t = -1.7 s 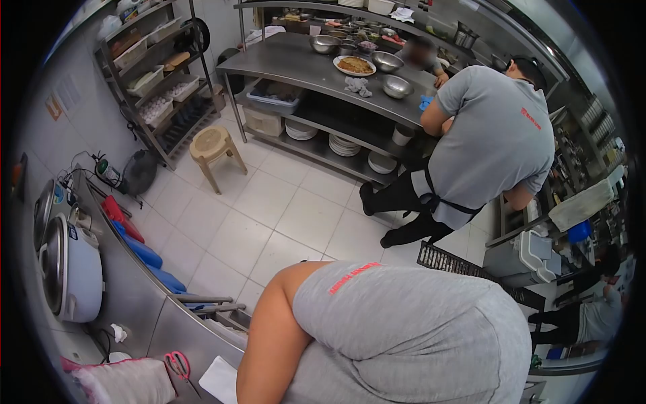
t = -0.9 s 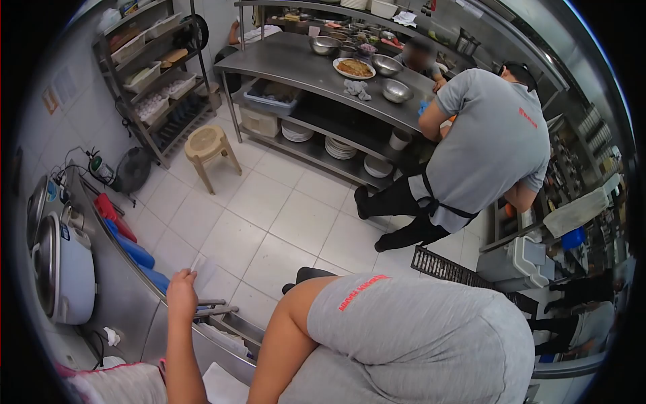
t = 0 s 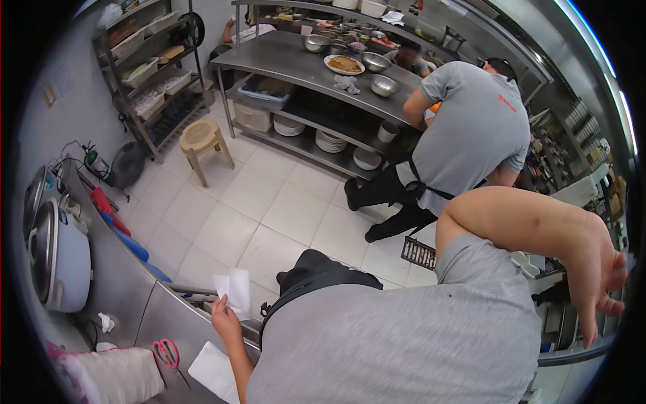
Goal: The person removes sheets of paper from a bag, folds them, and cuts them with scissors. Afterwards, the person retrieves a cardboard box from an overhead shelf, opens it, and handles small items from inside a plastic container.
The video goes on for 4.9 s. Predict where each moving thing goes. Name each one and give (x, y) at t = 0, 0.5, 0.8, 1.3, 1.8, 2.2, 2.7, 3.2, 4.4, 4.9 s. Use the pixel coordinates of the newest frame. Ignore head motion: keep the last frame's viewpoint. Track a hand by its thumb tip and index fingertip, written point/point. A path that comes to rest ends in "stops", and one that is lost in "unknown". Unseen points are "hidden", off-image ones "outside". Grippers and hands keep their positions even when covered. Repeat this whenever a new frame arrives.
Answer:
white paper napkin: (234, 292) (244, 292) (239, 279) (233, 304) (228, 390) outside (229, 386) (233, 384) stops
left hand: (227, 309)/(224, 296) (238, 300)/(223, 288) (233, 298)/(227, 287) (209, 310)/(206, 304) (212, 400)/(205, 396) outside outside outside outside outside

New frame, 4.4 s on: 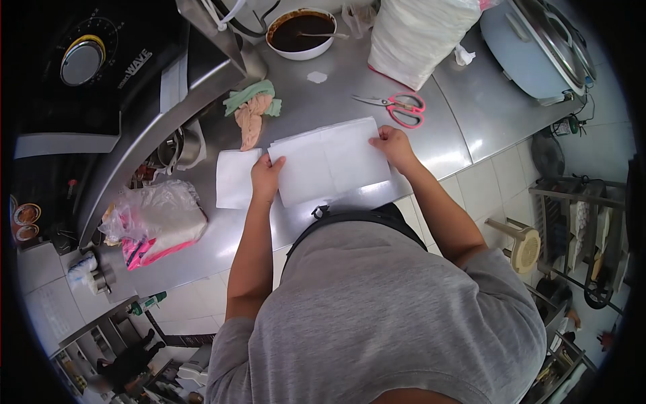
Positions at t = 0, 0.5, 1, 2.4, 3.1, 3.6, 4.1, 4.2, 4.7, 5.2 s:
white paper napkin: (236, 179) (236, 179) (236, 179) (234, 186) (276, 224) (324, 178) (330, 173) (330, 172) (333, 182) (333, 182)
left hand: (283, 158)/(281, 159) (284, 156)/(275, 159) outside (243, 185)/(242, 186) (268, 188)/(287, 174) (270, 182)/(263, 174) (289, 193)/(286, 193) (290, 193)/(287, 194) (265, 190)/(252, 184) (245, 184)/(248, 186)
right hand: (370, 141)/(374, 141) (373, 138)/(379, 124) (323, 182)/(318, 151) unknown

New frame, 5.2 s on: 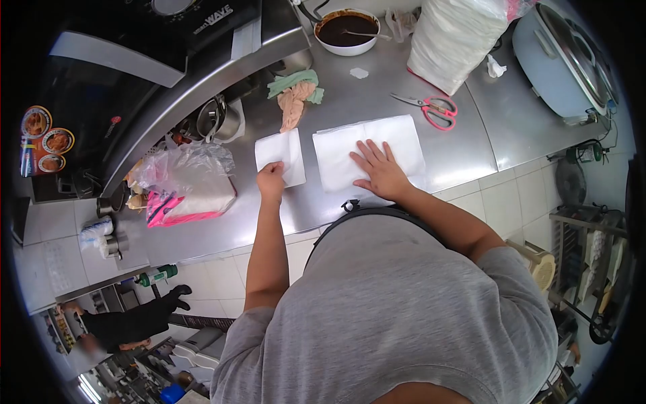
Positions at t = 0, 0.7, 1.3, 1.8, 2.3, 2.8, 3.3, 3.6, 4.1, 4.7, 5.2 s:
white paper napkin: (278, 155) (320, 166) (356, 160) (371, 152) (366, 156) (366, 156) (366, 156) (366, 156) (366, 156) hidden hidden
white paper napkin: hidden hidden (276, 156) (276, 156) (276, 156) (276, 156) (268, 163) (269, 167) (279, 175) (388, 174) (364, 161)
left hand: (280, 163)/(282, 165) (271, 155)/(314, 142) (302, 152)/(296, 142) (324, 149)/(321, 148) (304, 160)/(289, 157) (295, 161)/(286, 160) (278, 162)/(276, 167) (280, 168)/(278, 171) (286, 146)/(285, 125) (339, 161)/(330, 126) (298, 172)/(289, 142)
right hand: (356, 182)/(354, 153) (340, 156)/(319, 116) (407, 138)/(403, 133) (409, 131)/(414, 115) (367, 165)/(365, 136) (361, 174)/(357, 146) (361, 182)/(357, 153) (361, 182)/(357, 153) (328, 197)/(331, 116) (415, 127)/(420, 103) (401, 141)/(391, 120)

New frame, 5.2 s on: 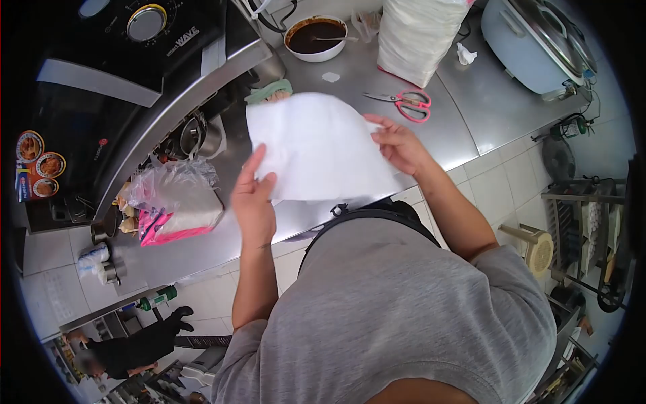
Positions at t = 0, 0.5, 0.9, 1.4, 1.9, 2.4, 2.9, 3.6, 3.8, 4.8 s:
pink-handled scissors: (405, 103) (405, 103) (405, 103) (405, 103) (405, 103) (405, 103) (405, 103) (405, 103) (404, 103) (458, 194)
white paper napkin: (318, 149) (346, 160) (346, 155) (338, 151) hidden hidden hidden hidden hidden hidden
stack of white paper napkins: (344, 160) (344, 160) (344, 160) (341, 160) (335, 169) (346, 146) (361, 159) (358, 153) (360, 160) (360, 160)
left hand: (275, 176)/(264, 149) (307, 185)/(302, 170) (310, 191)/(303, 170) (304, 165)/(289, 154) (298, 169)/(287, 153) (312, 168)/(301, 143) (319, 157)/(310, 151) (365, 190)/(362, 157) (365, 193)/(368, 163) (386, 204)/(388, 202)
right hand: (374, 136)/(363, 117) (385, 130)/(387, 111) (385, 128)/(385, 108) (345, 145)/(333, 121) (373, 136)/(369, 133) (385, 147)/(379, 127) (395, 135)/(396, 129) (409, 135)/(411, 116) (416, 115)/(409, 99) (453, 215)/(454, 190)

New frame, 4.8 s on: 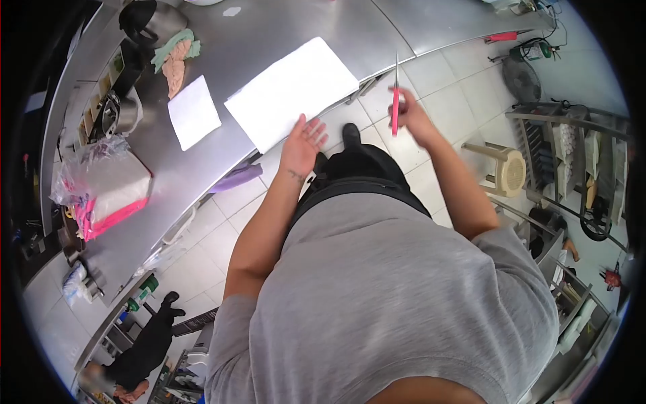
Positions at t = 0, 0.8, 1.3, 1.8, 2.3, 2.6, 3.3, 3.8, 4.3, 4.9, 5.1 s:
pink-handled scissors: (396, 99) (332, 131) (329, 130) (327, 127) (326, 122) (331, 114) (369, 128) (363, 140) (347, 143) (341, 142) (339, 151)
stack of white paper napkins: (292, 94) (298, 91) (295, 93) (297, 94) (298, 94) (303, 92) (293, 100) (292, 105) (297, 100) (298, 114) (307, 122)
left hand: (305, 121)/(311, 120) (312, 112)/(312, 117) (308, 112)/(309, 118) (309, 112)/(310, 116) (311, 112)/(311, 116) (328, 130)/(332, 139) (287, 109)/(294, 65) (288, 126)/(304, 75) (270, 130)/(284, 78) (276, 138)/(283, 79) (286, 156)/(297, 91)
right hand: (390, 120)/(388, 93) (319, 130)/(324, 138) (316, 131)/(322, 138) (312, 125)/(321, 138) (309, 121)/(320, 132) (315, 111)/(325, 125) (360, 147)/(350, 135) (360, 169)/(334, 129) (336, 172)/(311, 116) (328, 170)/(306, 112) (334, 185)/(306, 130)

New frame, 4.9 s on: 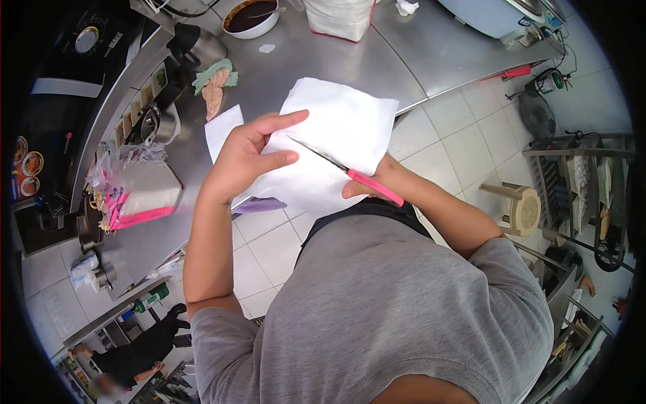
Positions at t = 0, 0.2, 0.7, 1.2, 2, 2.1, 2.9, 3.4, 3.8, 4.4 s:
pink-handled scissors: (351, 174) (349, 181) (346, 190) (340, 166) (375, 73) (383, 71) stops
stack of white paper napkins: (321, 149) (328, 157) (340, 170) (337, 147) (288, 135) (290, 136) (284, 122) (288, 125) (290, 132) (293, 138)
half stack of cut white napkins: hidden hidden hidden hidden (304, 86) (301, 86) (325, 90) (337, 76) stops
left hand: (297, 164)/(305, 118) (303, 179)/(315, 128) (315, 201)/(332, 145) (316, 175)/(335, 124) (276, 112)/(266, 108) (278, 111)/(272, 110) (303, 112)/(281, 96) (277, 112)/(261, 99) (253, 121)/(252, 116) (261, 130)/(260, 128)
right hand: (337, 195)/(324, 146) (341, 207)/(322, 162) (337, 220)/(319, 187) (328, 184)/(330, 175) (363, 69)/(361, 52) (314, 67)/(307, 46) (306, 92)/(298, 76) (311, 84)/(298, 70) (276, 113)/(269, 109) (279, 124)/(276, 120)

